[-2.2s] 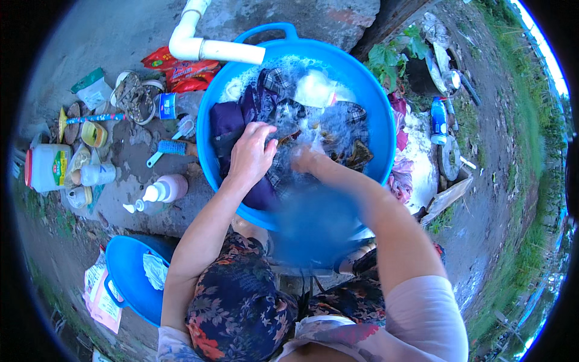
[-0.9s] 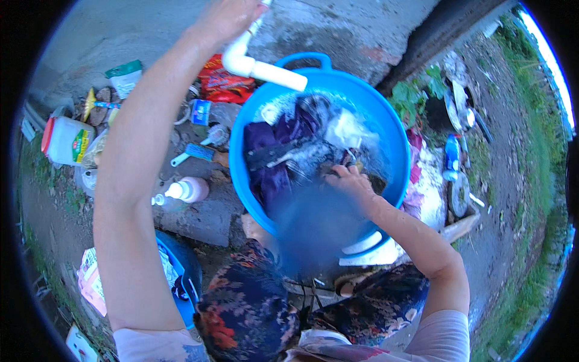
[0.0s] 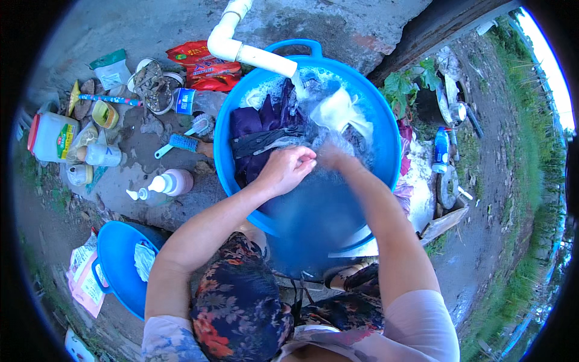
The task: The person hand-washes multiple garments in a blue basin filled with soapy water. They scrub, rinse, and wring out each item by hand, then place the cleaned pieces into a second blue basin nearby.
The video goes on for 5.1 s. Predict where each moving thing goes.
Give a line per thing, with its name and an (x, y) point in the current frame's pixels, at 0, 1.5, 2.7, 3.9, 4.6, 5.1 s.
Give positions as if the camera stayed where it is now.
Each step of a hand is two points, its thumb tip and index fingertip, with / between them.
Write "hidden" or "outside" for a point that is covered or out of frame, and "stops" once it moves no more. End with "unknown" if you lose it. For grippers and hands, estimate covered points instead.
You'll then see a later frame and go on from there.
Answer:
brown and yellow patterned garment: hidden (309, 142) (364, 131) (321, 160) (317, 123) (335, 130)
left hand: (315, 160)/(315, 161) (307, 125)/(322, 130) (324, 129)/(328, 133) (313, 154)/(316, 146) (286, 110)/(275, 98) (302, 117)/(298, 114)
right hand: (323, 152)/(322, 147) (317, 150)/(324, 138) (401, 103)/(390, 96) (331, 152)/(334, 146) (359, 100)/(358, 84) (350, 120)/(352, 109)

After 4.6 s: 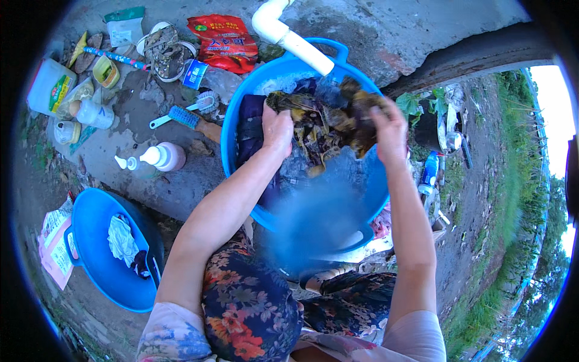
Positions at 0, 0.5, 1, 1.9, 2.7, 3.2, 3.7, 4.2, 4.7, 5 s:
brown and yellow patterned garment: (324, 125) (338, 135) (350, 150) (358, 140) (427, 126) (343, 157) (355, 161) (353, 159) (405, 128) (336, 149)
left hand: (295, 106)/(286, 92) (309, 116)/(305, 113) (317, 132)/(321, 119) (331, 130)/(335, 111) (446, 74)/(432, 74) (341, 144)/(339, 132) outside (309, 162)/(309, 136) (352, 118)/(355, 101) (363, 120)/(366, 106)
right hand: (368, 111)/(371, 97) (354, 128)/(357, 118) (383, 127)/(389, 115) (378, 125)/(382, 111) (483, 115)/(490, 102) (348, 169)/(357, 160) (357, 168)/(366, 156) (353, 150)/(358, 135) (460, 132)/(448, 118) (358, 186)/(376, 164)

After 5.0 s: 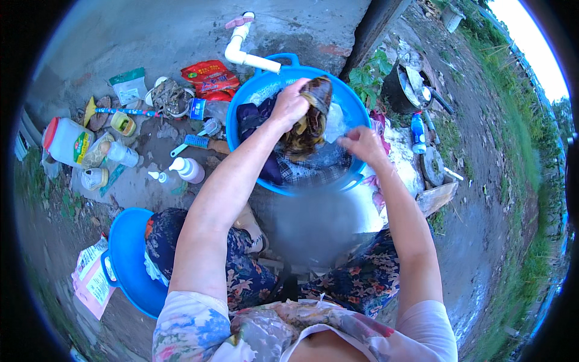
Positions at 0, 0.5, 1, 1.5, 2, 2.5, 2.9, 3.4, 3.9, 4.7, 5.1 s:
brown and yellow patterned garment: (308, 119) (343, 111) (343, 121) (349, 115) (333, 132) (336, 133) (352, 114) (332, 135) (308, 133) (311, 115) (323, 121)
left hand: (316, 92)/(317, 83) (346, 126)/(326, 92) (332, 126)/(339, 130) (320, 107)/(320, 104) (252, 14)/(237, 9) (244, 25)/(237, 26) (299, 60)/(300, 59) (293, 114)/(321, 109) (304, 112)/(312, 111) (303, 101)/(301, 95) (342, 123)/(346, 112)
right hand: (335, 141)/(348, 125) (352, 91)/(347, 91) (344, 93)/(334, 90) (350, 101)/(361, 88) (344, 122)/(355, 109) (353, 117)/(363, 104) (381, 99)/(389, 95) (366, 126)/(369, 118) (329, 124)/(336, 113) (339, 115)/(347, 113) (348, 99)/(330, 100)

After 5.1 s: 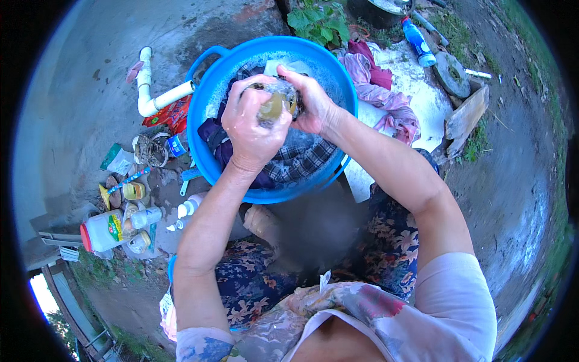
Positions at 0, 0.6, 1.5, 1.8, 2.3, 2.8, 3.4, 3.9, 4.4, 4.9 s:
brown and yellow patterned garment: (276, 102) (218, 112) (208, 272) stops
dark purple garment: (217, 143) (217, 143) (217, 143) (233, 154) (270, 136) (250, 116) (276, 121) (255, 116) (265, 108) (274, 102)
dark plaid garment: (303, 161) (303, 161) (265, 119) (263, 118) hidden hidden hidden hidden (279, 134) (262, 127)
left hand: (280, 108)/(269, 99) (189, 100)/(183, 98) (213, 188)/(209, 175) (246, 139)/(228, 119) (266, 126)/(264, 129) (291, 147)/(283, 114) (259, 128)/(260, 121) (271, 138)/(253, 107) (263, 112)/(259, 107) (284, 148)/(269, 119)
right hand: (280, 68)/(264, 80) (253, 99)/(249, 91) (296, 71)/(296, 64) (299, 139)/(291, 106) (310, 158)/(309, 150) (291, 105)/(292, 87) (309, 123)/(309, 120) (289, 138)/(287, 112) (290, 109)/(300, 103) (300, 147)/(296, 116)

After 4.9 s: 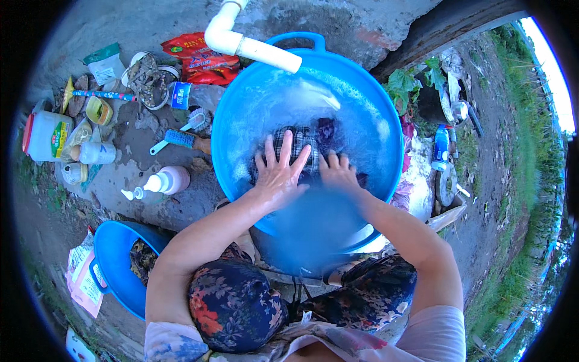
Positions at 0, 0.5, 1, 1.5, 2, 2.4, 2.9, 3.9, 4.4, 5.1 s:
dark purple garment: (326, 136) (311, 156) (302, 198) (302, 198) (302, 198) (302, 198) (302, 198) (302, 198) (316, 148) (316, 154)
dark plaid garment: (294, 149) (297, 180) (299, 164) (297, 164) (291, 149) (303, 145) (307, 140) (318, 132) (364, 185) (281, 194)
white garment: (315, 95) (315, 95) (315, 95) (315, 95) (315, 95) (315, 95) (315, 95) (308, 105) (316, 109) (316, 109)
left hand: (302, 184)/(306, 146) (302, 121)/(295, 118) (293, 167)/(303, 142) (290, 136)/(297, 127) (293, 148)/(296, 120) (287, 115)/(286, 99) (289, 152)/(290, 133) (296, 128)/(296, 103) (268, 107)/(267, 97) (288, 141)/(286, 134)
right hand: (312, 187)/(323, 154) (317, 131)/(314, 122) (303, 180)/(314, 157) (312, 153)/(313, 135) (301, 185)/(311, 166) (318, 154)/(322, 144) (311, 160)/(313, 145) (311, 183)/(313, 162) (384, 173)/(389, 156) (334, 134)/(335, 119)

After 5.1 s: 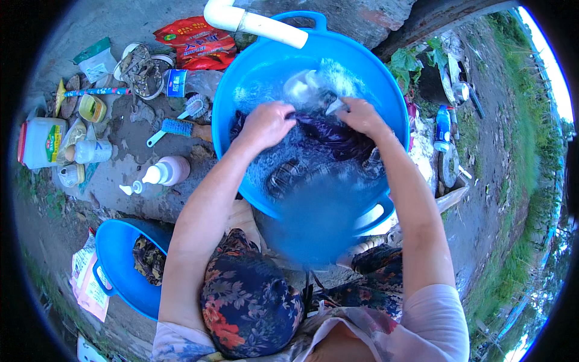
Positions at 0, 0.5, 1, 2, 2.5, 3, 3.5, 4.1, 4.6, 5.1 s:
dark purple garment: (324, 136) (348, 97) (348, 116) (345, 132) (333, 131) (321, 130) (322, 102) (395, 112) (406, 97) (326, 92)
left hand: (294, 124)/(291, 116) (394, 23)/(388, 15) (354, 92)/(341, 80) (348, 157)/(350, 113) (305, 142)/(299, 129) (289, 77)/(291, 68) outside (301, 109)/(296, 83) (366, 72)/(359, 66) (309, 2)/(316, 4)
right hand: (339, 116)/(339, 102) (406, 81)/(399, 75) (381, 120)/(382, 113) (368, 141)/(370, 104) (328, 141)/(324, 133) (372, 176)/(369, 162) (321, 136)/(329, 123) unknown

